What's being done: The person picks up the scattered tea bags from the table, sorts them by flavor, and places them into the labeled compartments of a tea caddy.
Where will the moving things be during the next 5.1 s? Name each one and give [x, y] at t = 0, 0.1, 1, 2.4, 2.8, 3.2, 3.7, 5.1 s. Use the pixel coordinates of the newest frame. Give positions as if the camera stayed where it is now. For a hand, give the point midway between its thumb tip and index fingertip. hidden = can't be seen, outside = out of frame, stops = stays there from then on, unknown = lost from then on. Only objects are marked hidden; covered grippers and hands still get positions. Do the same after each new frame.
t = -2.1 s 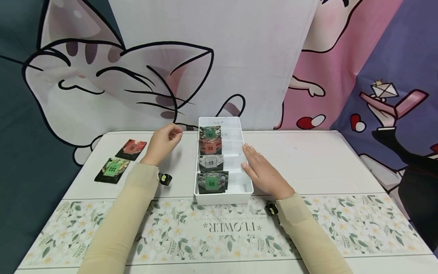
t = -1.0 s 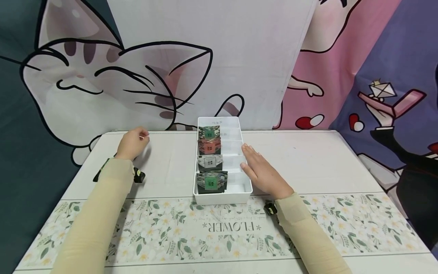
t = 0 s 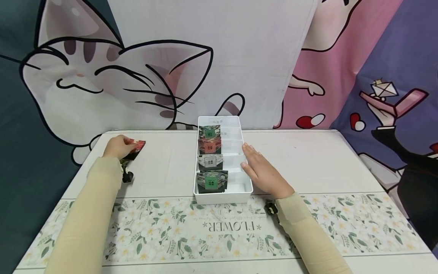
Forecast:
red and black tea bag: [134, 149] [134, 149] [135, 150] [154, 142] [156, 139] [162, 138] [167, 133] [192, 131]
left hand: [130, 143] [129, 143] [128, 143] [146, 138] [148, 135] [154, 133] [158, 126] [183, 123]

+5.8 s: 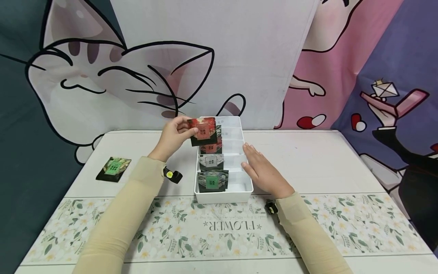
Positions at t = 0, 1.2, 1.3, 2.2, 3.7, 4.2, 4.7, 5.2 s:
red and black tea bag: [203, 131] [210, 138] [210, 139] stops
left hand: [195, 125] [203, 134] [203, 135] [203, 136] [169, 131] [157, 135] [135, 140] [114, 150]

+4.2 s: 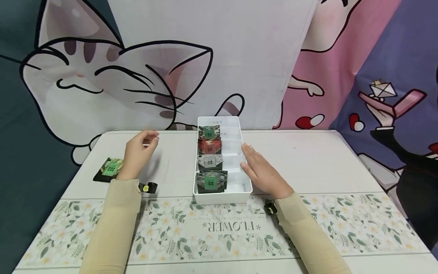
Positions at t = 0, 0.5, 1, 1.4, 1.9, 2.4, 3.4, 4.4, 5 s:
light green and black tea bag: [110, 170] [110, 170] [110, 170] [114, 170] [116, 169] [117, 168] [127, 163] [147, 155] [158, 153]
left hand: [155, 135] [132, 141] [111, 151] [106, 158] [110, 162] [109, 161] [116, 153] [137, 147] [151, 145]

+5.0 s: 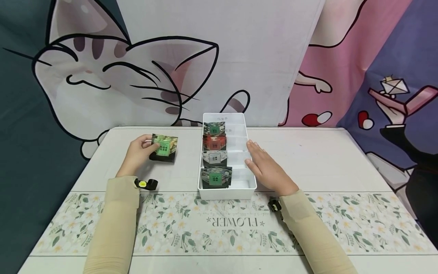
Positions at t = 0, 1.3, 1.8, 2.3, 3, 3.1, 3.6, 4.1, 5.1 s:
light green and black tea bag: [164, 148] [175, 143] [182, 127] [192, 112] [205, 106] [207, 106] [213, 108] [213, 109] [215, 115]
left hand: [156, 141] [167, 137] [174, 120] [184, 105] [197, 102] [200, 102] [205, 104] [205, 107] [204, 110]

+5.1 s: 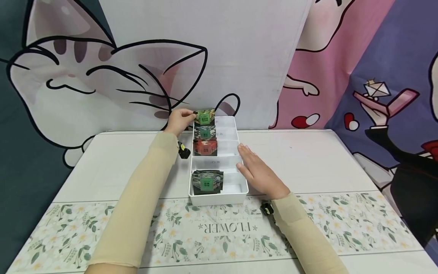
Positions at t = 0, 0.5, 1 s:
left hand: [194, 114] [190, 118] [186, 118]

